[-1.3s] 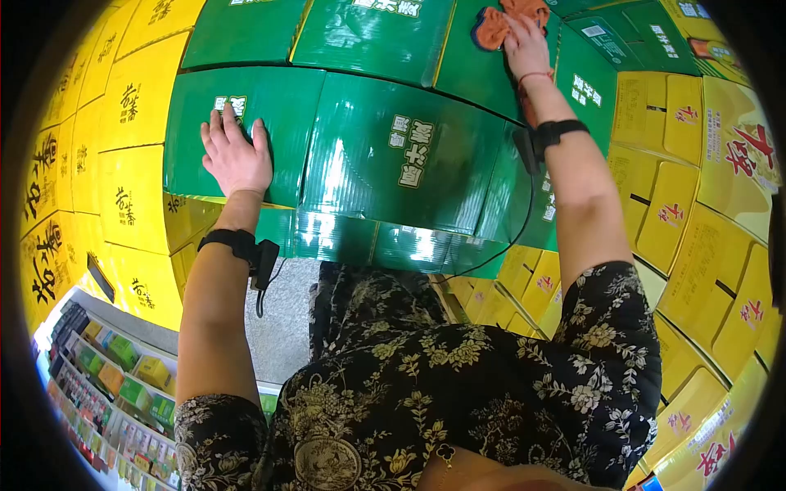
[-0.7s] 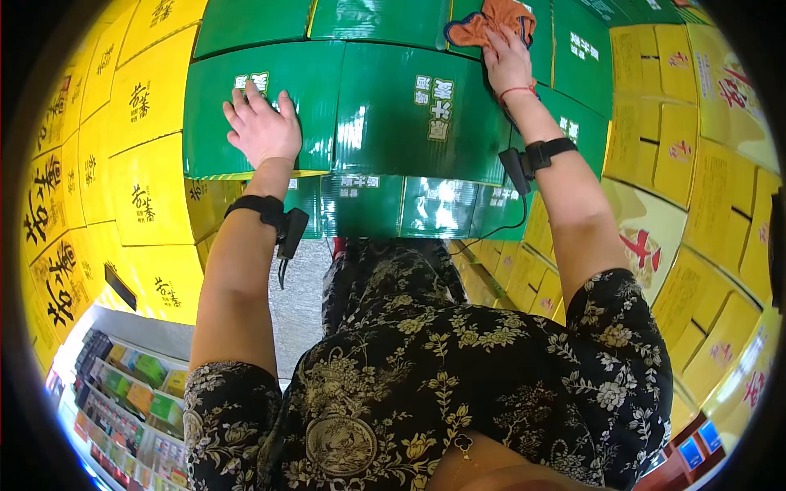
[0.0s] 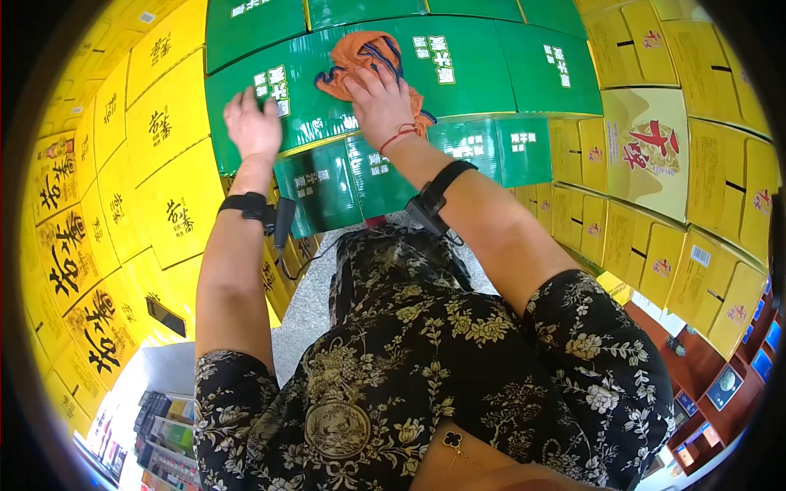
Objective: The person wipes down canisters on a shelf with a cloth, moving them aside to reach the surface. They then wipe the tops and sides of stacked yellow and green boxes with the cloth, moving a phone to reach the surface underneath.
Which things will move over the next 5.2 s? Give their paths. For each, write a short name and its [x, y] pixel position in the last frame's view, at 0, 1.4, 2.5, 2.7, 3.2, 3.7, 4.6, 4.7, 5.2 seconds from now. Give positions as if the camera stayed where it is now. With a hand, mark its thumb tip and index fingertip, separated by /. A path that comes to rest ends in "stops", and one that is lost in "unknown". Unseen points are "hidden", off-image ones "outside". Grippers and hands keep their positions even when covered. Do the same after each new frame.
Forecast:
orange cloth with blue trim: [367, 64] [360, 2] outside outside outside [372, 75] [420, 148] [458, 145] [511, 141]
left hand: [271, 99]/[250, 89] [254, 99]/[227, 91] [252, 98]/[226, 88] [251, 98]/[226, 86] [254, 98]/[228, 88] [257, 96]/[231, 88] [246, 99]/[225, 92] stops
right hand: [359, 100]/[353, 79] [374, 25]/[360, 13] [377, 1]/outside outside [312, 0]/outside [376, 122]/[355, 97] [412, 172]/[403, 156] [444, 166]/[441, 146] [486, 145]/[491, 130]

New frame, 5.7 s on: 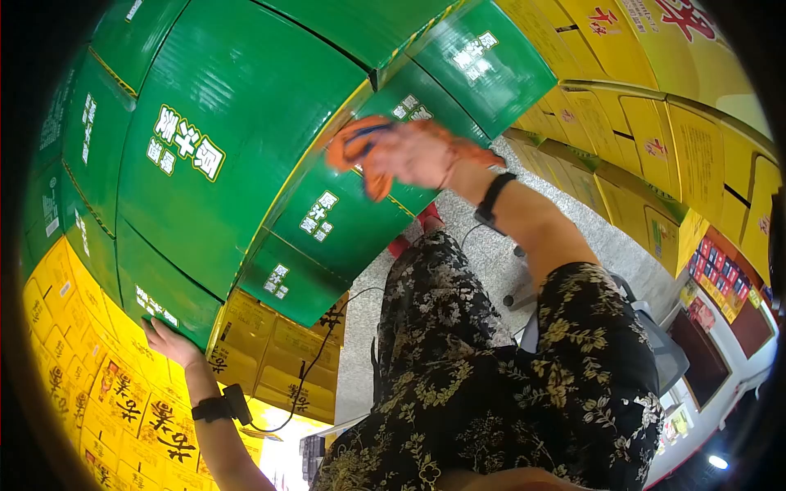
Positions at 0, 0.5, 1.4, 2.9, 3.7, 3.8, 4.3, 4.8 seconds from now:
orange cloth with blue trim: [373, 146] [496, 35] [497, 72] [308, 247] [287, 328] [216, 390] [157, 322] [110, 274]
left hand: [152, 320]/[142, 317] [153, 320]/[143, 318] [154, 315]/[142, 316] [152, 323]/[141, 330] [153, 321]/[141, 328] [154, 323]/[141, 330] [161, 341]/[147, 339] [180, 373]/[172, 379]
right hand: [397, 171]/[373, 165] [485, 70]/[478, 50] [495, 97]/[481, 80] [322, 279]/[302, 274] [319, 333]/[281, 332] [244, 408]/[210, 410] [191, 333]/[141, 320] [110, 279]/[91, 266]

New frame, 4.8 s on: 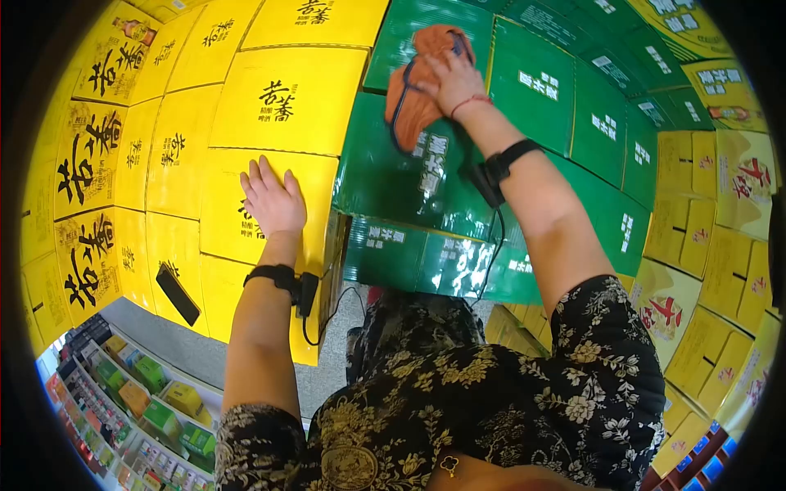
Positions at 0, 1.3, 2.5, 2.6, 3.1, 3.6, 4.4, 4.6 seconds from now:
orange cloth with blue trim: [421, 82] [384, 47] [468, 152] [440, 167] [362, 181] [480, 177] [483, 179] [481, 169]
right hand: [418, 84]/[425, 53] [395, 45]/[389, 25] [466, 177]/[473, 155] [435, 196]/[442, 169] [370, 215]/[366, 185] [474, 191]/[488, 170] [493, 188]/[505, 168] [481, 169]/[497, 151]

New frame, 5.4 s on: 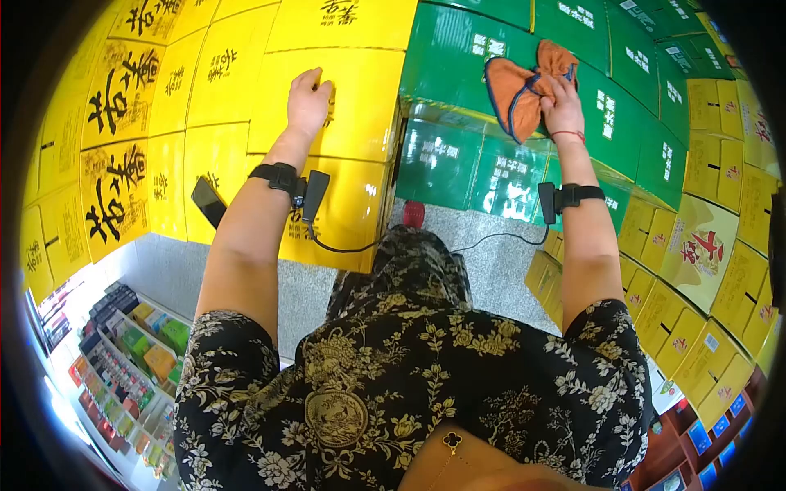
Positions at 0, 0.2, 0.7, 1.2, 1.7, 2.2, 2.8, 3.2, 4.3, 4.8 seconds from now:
orange cloth with blue trim: [529, 88] [505, 88] [311, 222] [310, 152] [295, 162] [302, 130] [318, 164] [346, 26] outside outside
left hand: [328, 84]/[317, 71] [302, 106]/[291, 94] [240, 177]/[229, 156] [181, 178]/[174, 169] [180, 179]/[170, 169] [178, 180]/[169, 170] [178, 180]/[167, 170] [174, 180]/[168, 169] stops
right hand: [542, 97]/[540, 74] [519, 95]/[520, 73] [342, 256]/[317, 241] [329, 184]/[315, 160] [328, 193]/[304, 173] [327, 167]/[307, 141] [363, 178]/[333, 170] [385, 42]/[359, 32] outside outside

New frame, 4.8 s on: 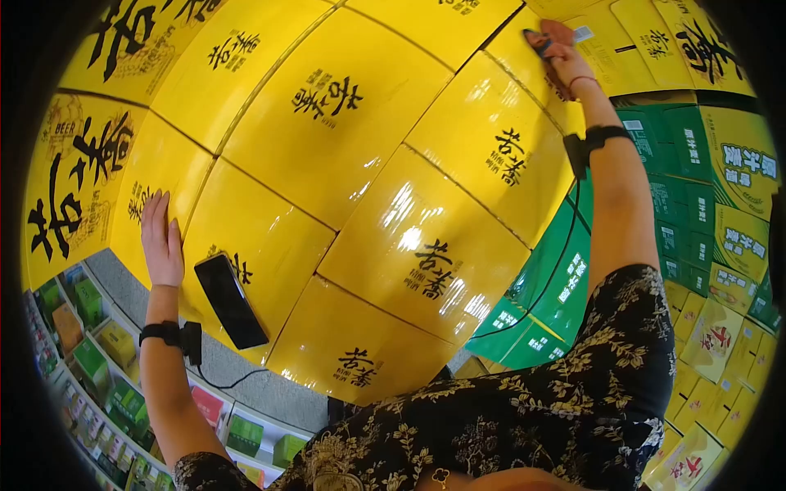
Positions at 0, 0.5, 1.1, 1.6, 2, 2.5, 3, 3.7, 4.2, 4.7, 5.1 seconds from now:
orange cloth with blue trim: [550, 43] [444, 115] [466, 118] [374, 256] [346, 281] [410, 236] [327, 299] [350, 304] stops
black smartphone: [231, 301] [231, 301] [231, 301] [231, 301] [231, 301] [231, 301] [231, 301] [220, 296] [225, 274] [429, 240] [444, 253]
right hand: [552, 57]/[548, 42] [468, 161]/[438, 137] [463, 152]/[450, 125] [392, 301]/[366, 285] [346, 328]/[322, 307] [401, 280]/[392, 253] [338, 340]/[318, 326] [232, 341]/[213, 294] [238, 328]/[242, 263] [405, 291]/[451, 234] [411, 289]/[443, 257]

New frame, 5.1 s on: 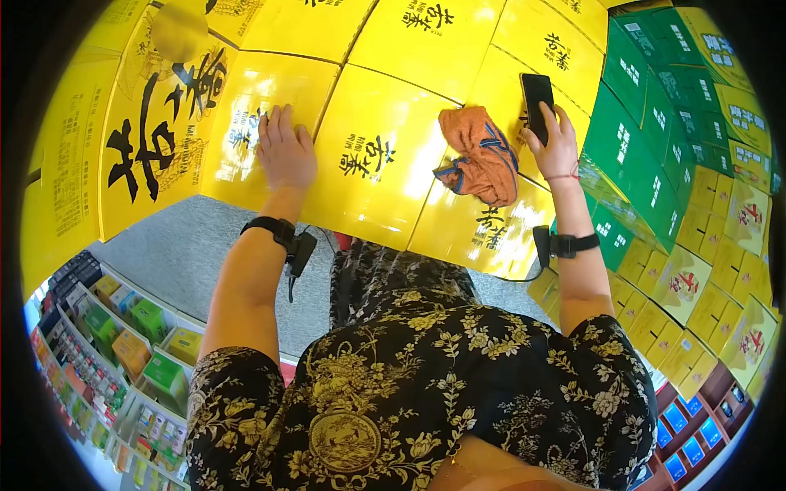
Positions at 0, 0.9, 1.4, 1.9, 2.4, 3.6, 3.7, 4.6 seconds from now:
orange cloth with blue trim: [480, 156] [441, 68] [238, 175] [251, 121] outside outside outside outside
left hand: [302, 128]/[286, 108] [264, 159]/[259, 137] [219, 175]/[208, 151] [225, 157]/[215, 131] [250, 115]/[244, 94] [256, 109]/[251, 82] [256, 110]/[252, 82] [255, 112]/[253, 88]
right hand: [522, 137]/[541, 107] [427, 84]/[431, 62] [246, 204]/[229, 193] [244, 162]/[229, 150] [288, 15]/[288, 3] outside outside outside

